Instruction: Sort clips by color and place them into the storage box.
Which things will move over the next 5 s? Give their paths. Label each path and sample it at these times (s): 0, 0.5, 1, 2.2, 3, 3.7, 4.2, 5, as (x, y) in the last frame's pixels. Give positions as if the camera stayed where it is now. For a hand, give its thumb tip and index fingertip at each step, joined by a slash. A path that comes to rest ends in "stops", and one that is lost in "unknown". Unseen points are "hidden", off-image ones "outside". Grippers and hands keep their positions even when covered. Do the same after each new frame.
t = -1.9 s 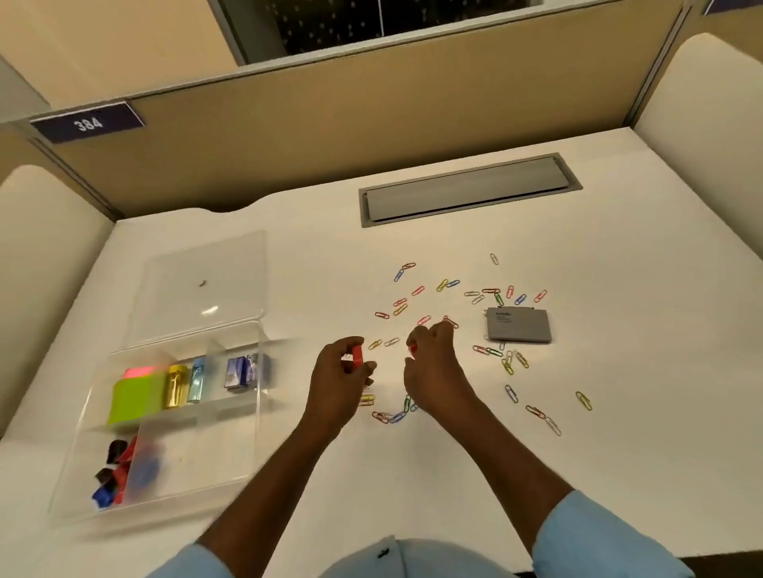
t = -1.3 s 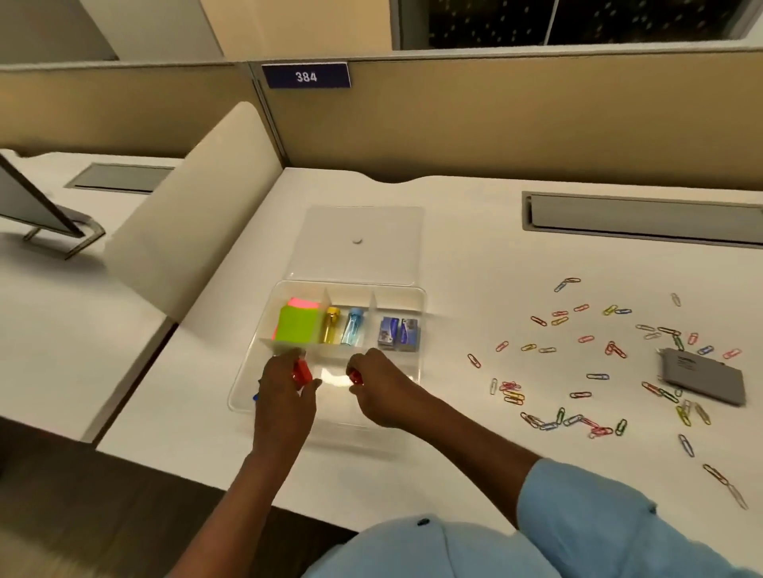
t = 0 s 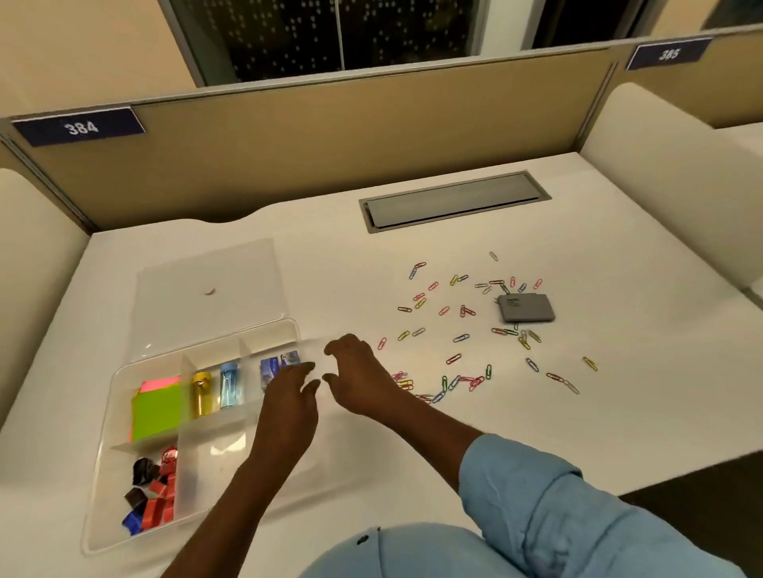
gray stamp pad case: (526, 307) (526, 307) (518, 307) (429, 319) (206, 455) (204, 474) (204, 480) (221, 468)
left hand: (312, 383)/(311, 366) (469, 334)/(460, 326) (509, 312)/(492, 304) (415, 312)/(414, 305) (195, 445)/(187, 422) (203, 448)/(204, 426) (205, 453)/(209, 426) (218, 422)/(226, 400)
right hand: (326, 374)/(327, 347) (513, 312)/(538, 299) (509, 323)/(526, 285) (420, 322)/(428, 298) (221, 433)/(211, 417) (211, 454)/(216, 430) (217, 458)/(225, 440) (248, 417)/(252, 391)

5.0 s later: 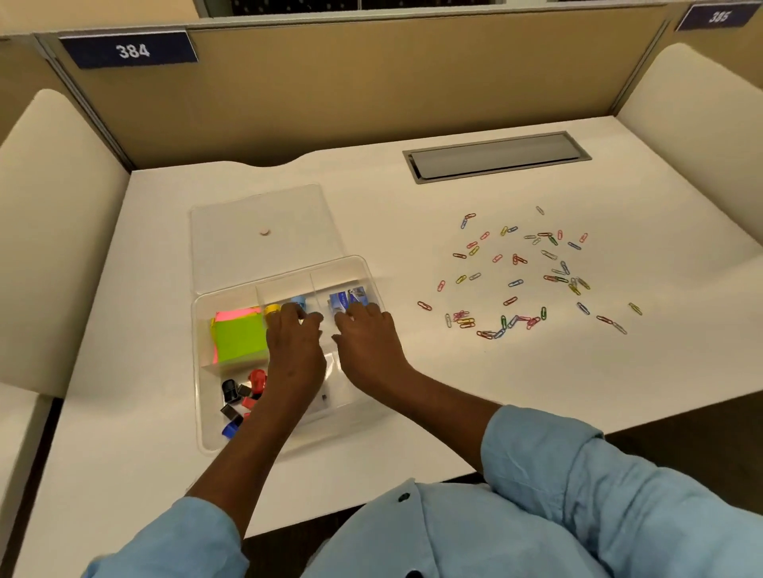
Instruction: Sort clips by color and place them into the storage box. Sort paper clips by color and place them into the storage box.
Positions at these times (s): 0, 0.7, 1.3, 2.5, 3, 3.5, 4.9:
bunch of colored paper clips: hidden hidden hidden hidden (446, 310) (427, 303) hidden
left hand: (307, 344)/(314, 325) (480, 323)/(427, 294) (498, 333)/(470, 302) (460, 317)/(461, 322) (453, 313)/(449, 307) (423, 311)/(426, 299) (453, 280)/(444, 261)
right hand: (338, 339)/(338, 317) (599, 306)/(632, 294) (568, 314)/(581, 296) (531, 314)/(524, 312) (515, 298)/(507, 290) (426, 309)/(421, 301) (505, 253)/(512, 237)

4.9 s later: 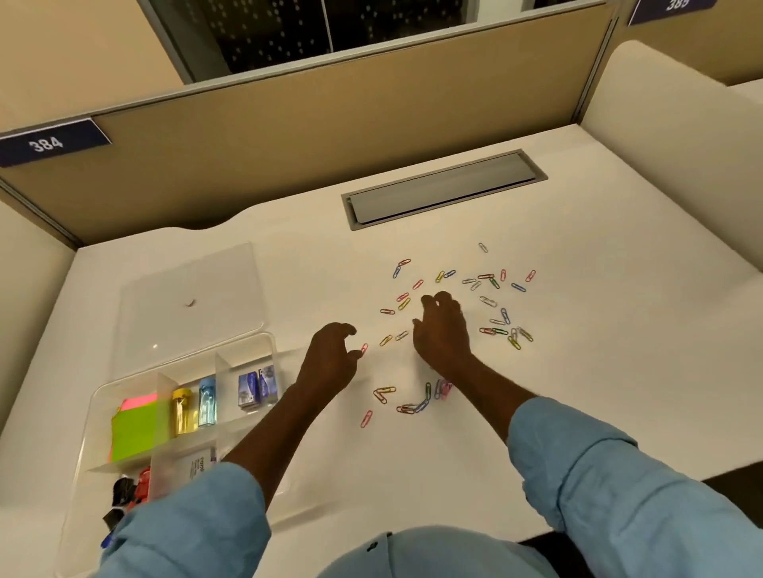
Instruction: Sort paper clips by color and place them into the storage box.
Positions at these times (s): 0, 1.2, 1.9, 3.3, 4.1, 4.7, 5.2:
bunch of colored paper clips: hidden hidden hidden (406, 332) (236, 451) hidden hidden
left hand: (361, 350)/(354, 328) (413, 292)/(417, 268) (416, 305)/(418, 309) (395, 332)/(396, 324) (231, 455)/(237, 435) (271, 402)/(265, 385) (412, 379)/(379, 330)
right hand: (422, 312)/(433, 292) (444, 287)/(438, 264) (441, 329)/(442, 324) (412, 328)/(424, 332) (242, 452)/(242, 445) (278, 395)/(283, 377) (445, 329)/(479, 303)

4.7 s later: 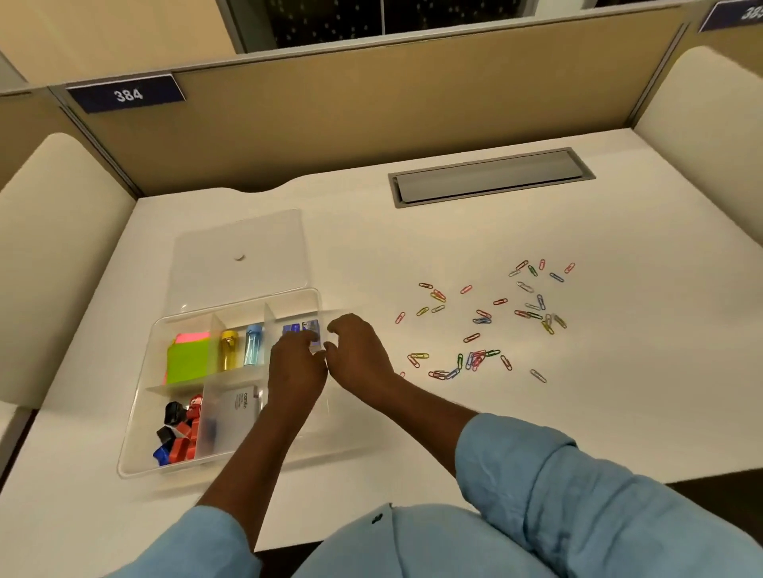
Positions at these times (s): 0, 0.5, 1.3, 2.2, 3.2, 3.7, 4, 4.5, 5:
bunch of colored paper clips: hidden hidden hidden hidden (356, 333) (290, 388) hidden hidden hidden
left hand: (320, 347)/(314, 333) (447, 348)/(419, 300) (434, 319)/(442, 297) (428, 321)/(432, 325) (352, 335)/(350, 320) (286, 392)/(289, 373) (307, 359)/(300, 342) (413, 326)/(389, 284) (465, 307)/(434, 267)
right hand: (327, 341)/(331, 327) (483, 305)/(518, 285) (497, 316)/(506, 290) (497, 320)/(490, 314) (355, 340)/(358, 334) (296, 388)/(290, 378) (320, 350)/(323, 332) (476, 293)/(509, 284) (541, 264)/(575, 254)

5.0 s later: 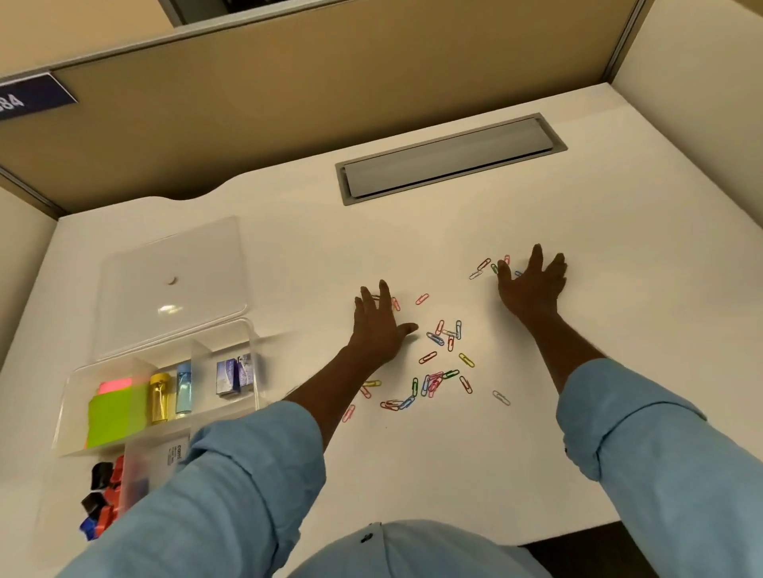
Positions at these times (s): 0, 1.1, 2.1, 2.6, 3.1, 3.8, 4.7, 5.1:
bunch of colored paper clips: hidden hidden (433, 344) (314, 364) (223, 438) hidden hidden hidden
left hand: (416, 324)/(380, 280) (390, 336)/(391, 335) (364, 351)/(363, 336) (308, 365)/(305, 350) (218, 437)/(217, 421) (271, 392)/(271, 373) (377, 422)/(393, 384) (378, 433)/(386, 424)
right hand: (502, 264)/(541, 248) (422, 348)/(424, 314) (433, 338)/(430, 333) (318, 359)/(319, 353) (223, 433)/(224, 424) (307, 373)/(312, 350) (423, 404)/(413, 365) (425, 389)/(418, 387)

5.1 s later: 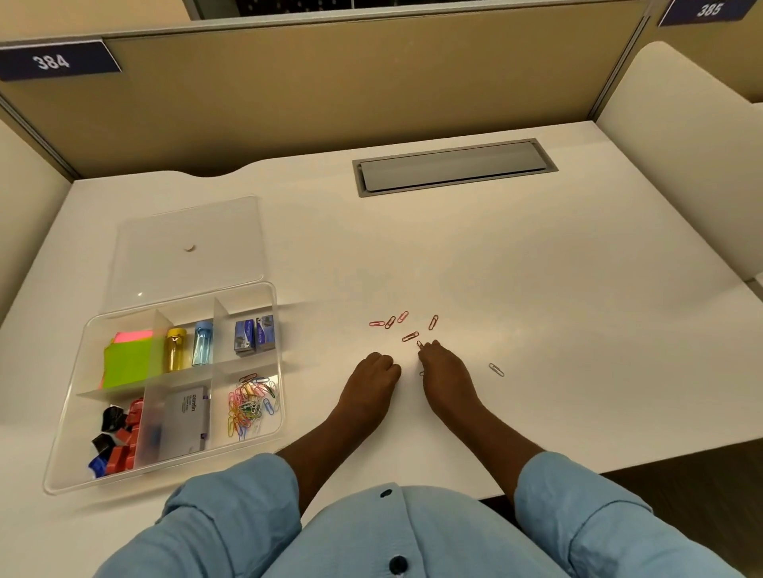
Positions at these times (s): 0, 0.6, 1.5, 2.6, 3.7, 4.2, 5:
bunch of colored paper clips: hidden (443, 345) (255, 382) hidden hidden hidden hidden
left hand: (385, 396)/(393, 386) (382, 364)/(388, 356) (241, 374)/(238, 366) (378, 399)/(358, 355) (370, 385)/(384, 353) (368, 414)/(378, 397) (367, 361)/(372, 367)
right hand: (432, 356)/(424, 356) (440, 348)/(436, 343) (263, 380)/(256, 375) (447, 353)/(486, 338) (426, 381)/(412, 343) (424, 409)/(421, 382) (418, 353)/(408, 352)

